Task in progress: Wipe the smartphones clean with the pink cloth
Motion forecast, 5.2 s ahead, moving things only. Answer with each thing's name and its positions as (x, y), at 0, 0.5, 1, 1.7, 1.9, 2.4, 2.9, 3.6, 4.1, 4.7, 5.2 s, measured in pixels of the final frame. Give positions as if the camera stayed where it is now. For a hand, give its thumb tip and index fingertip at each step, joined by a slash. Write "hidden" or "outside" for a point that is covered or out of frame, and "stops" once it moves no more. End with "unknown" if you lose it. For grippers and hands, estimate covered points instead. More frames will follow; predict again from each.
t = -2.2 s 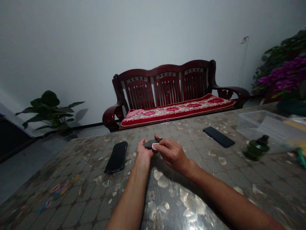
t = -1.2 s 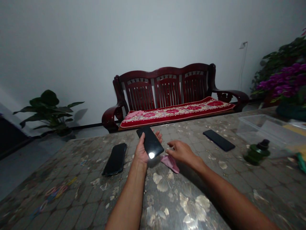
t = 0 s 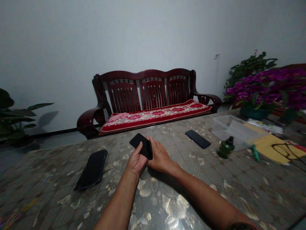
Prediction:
black smartphone: (142, 146) (149, 144) (183, 132) (196, 135) (196, 135) (195, 135) (195, 135) (195, 136) (198, 137) stops
left hand: (142, 143)/(144, 137) (140, 142)/(143, 135) (132, 147)/(129, 142) (136, 151)/(136, 145) (135, 151)/(136, 146) (134, 151)/(136, 146) (134, 152)/(136, 146) (134, 153)/(138, 147) (134, 153)/(137, 147) (112, 157)/(102, 150) (106, 165)/(93, 158)
right hand: (148, 160)/(150, 137) (154, 155)/(154, 134) (184, 140)/(188, 126) (192, 139)/(201, 129) (192, 139)/(200, 130) (192, 140)/(199, 132) (192, 140)/(198, 132) (191, 139)/(198, 133) (190, 137)/(194, 130) (155, 166)/(154, 152) (155, 166)/(152, 157)

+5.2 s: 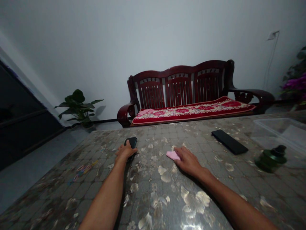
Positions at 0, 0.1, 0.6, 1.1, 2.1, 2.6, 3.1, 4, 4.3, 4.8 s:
pink cloth: (174, 155) (174, 156) (174, 154) (174, 154) (174, 154) (175, 154) (175, 155) (183, 146) stops
black smartphone with blue edges: (129, 147) (130, 147) (129, 148) (128, 149) (128, 149) (128, 149) (129, 148) (166, 154) (168, 157) (169, 156)
left hand: (136, 149)/(128, 142) (135, 149)/(127, 142) (133, 150)/(127, 142) (132, 149)/(127, 142) (129, 152)/(126, 140) (125, 153)/(124, 140) (131, 149)/(131, 136) (167, 162)/(164, 140) (170, 163)/(165, 142) (174, 163)/(168, 147)
right hand: (176, 159)/(174, 151) (177, 159)/(173, 151) (178, 157)/(174, 152) (178, 157)/(173, 153) (178, 157)/(174, 153) (178, 157)/(174, 153) (178, 156)/(174, 153) (184, 147)/(181, 143) stops

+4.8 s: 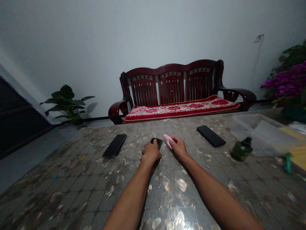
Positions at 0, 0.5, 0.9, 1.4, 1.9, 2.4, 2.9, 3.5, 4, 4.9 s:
pink cloth: (169, 141) (169, 141) (162, 141) (158, 140) (154, 138) (152, 139) (152, 139) (152, 142) stops
left hand: (160, 156)/(155, 142) (157, 153)/(153, 139) (148, 165)/(152, 153) (147, 165)/(151, 162) (148, 165)/(150, 164) (149, 164)/(151, 162) (150, 164)/(151, 163) (151, 164)/(152, 163) (151, 164)/(152, 163) (149, 161)/(152, 160)
right hand: (169, 141)/(168, 139) (169, 141)/(168, 138) (164, 142)/(161, 140) (161, 141)/(159, 140) (154, 139)/(155, 140) (153, 139)/(155, 140) (153, 139)/(154, 140) (153, 146)/(153, 145) stops

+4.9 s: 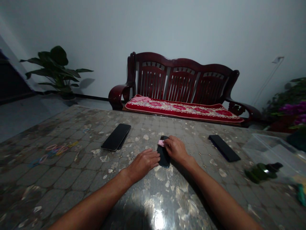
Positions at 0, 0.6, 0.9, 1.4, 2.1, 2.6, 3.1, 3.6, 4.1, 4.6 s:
pink cloth: (162, 143) (160, 147) (166, 144) (172, 144) (190, 163) (186, 157) (185, 158) stops
green spray bottle: (262, 172) (262, 172) (262, 172) (262, 172) (262, 172) (262, 172) (259, 173) (253, 173) (249, 172) (240, 168)
left hand: (160, 164)/(162, 163) (156, 160)/(159, 159) (155, 158)/(159, 157) (155, 154)/(157, 147) (190, 146)/(194, 141) (185, 143)/(189, 138) (184, 145)/(187, 139) stops
right hand: (166, 145)/(164, 146) (166, 150)/(162, 151) (169, 148)/(165, 147) (176, 143)/(174, 143) (195, 158)/(192, 156) (279, 170)/(299, 164) (252, 167)/(268, 160) (246, 170)/(257, 157) (244, 170)/(251, 154) (234, 167)/(240, 151)

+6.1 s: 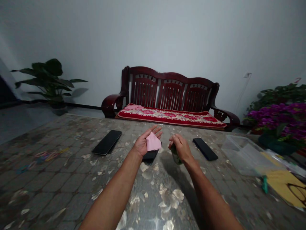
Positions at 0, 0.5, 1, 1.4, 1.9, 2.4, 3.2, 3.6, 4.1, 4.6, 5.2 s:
pink cloth: (153, 142) (151, 146) (154, 148) (155, 148) (156, 149) (156, 150) (155, 148) (155, 149) (155, 149) (155, 149) (151, 146)
green spray bottle: (175, 153) (168, 153) (169, 155) (170, 155) (170, 154) (175, 154) (176, 154) (176, 154) (176, 154) (176, 154) (195, 153)
left hand: (152, 131)/(156, 124) (151, 135)/(155, 128) (154, 138)/(159, 132) (155, 138)/(160, 132) (156, 139)/(160, 133) (156, 139)/(160, 134) (155, 137)/(159, 131) (155, 138)/(159, 132) (155, 138)/(159, 132) (155, 138)/(159, 132) (150, 134)/(153, 128)
right hand: (173, 135)/(170, 142) (166, 137)/(165, 142) (167, 140)/(167, 143) (168, 137)/(168, 142) (170, 138)/(169, 142) (175, 138)/(174, 142) (176, 138)/(176, 141) (176, 138)/(176, 141) (177, 138)/(176, 141) (177, 139)/(176, 141) (201, 138)/(195, 139)

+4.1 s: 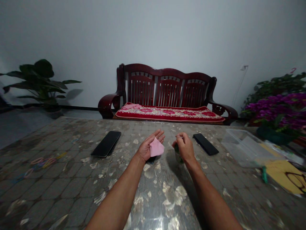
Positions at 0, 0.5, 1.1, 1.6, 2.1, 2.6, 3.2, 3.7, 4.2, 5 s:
pink cloth: (156, 148) (156, 148) (152, 145) (148, 140) (155, 145) (149, 148) (162, 136) (155, 141) (157, 140) (160, 141)
black smartphone with blue edges: (152, 158) (152, 158) (152, 158) (152, 158) (152, 158) (152, 158) (151, 148) stops
green spray bottle: (177, 151) (178, 152) (196, 149) (228, 158) (227, 160) stops
left hand: (155, 137)/(159, 131) (155, 136)/(159, 130) (150, 133)/(153, 127) (146, 128)/(148, 123) (152, 131)/(156, 125) (144, 134)/(145, 126) (150, 159)/(150, 147) (149, 164)/(150, 155) (149, 163)/(151, 156) (150, 161)/(152, 156)
right hand: (177, 136)/(176, 138) (178, 136)/(177, 138) (201, 134)/(195, 135) (239, 147)/(229, 147) unknown

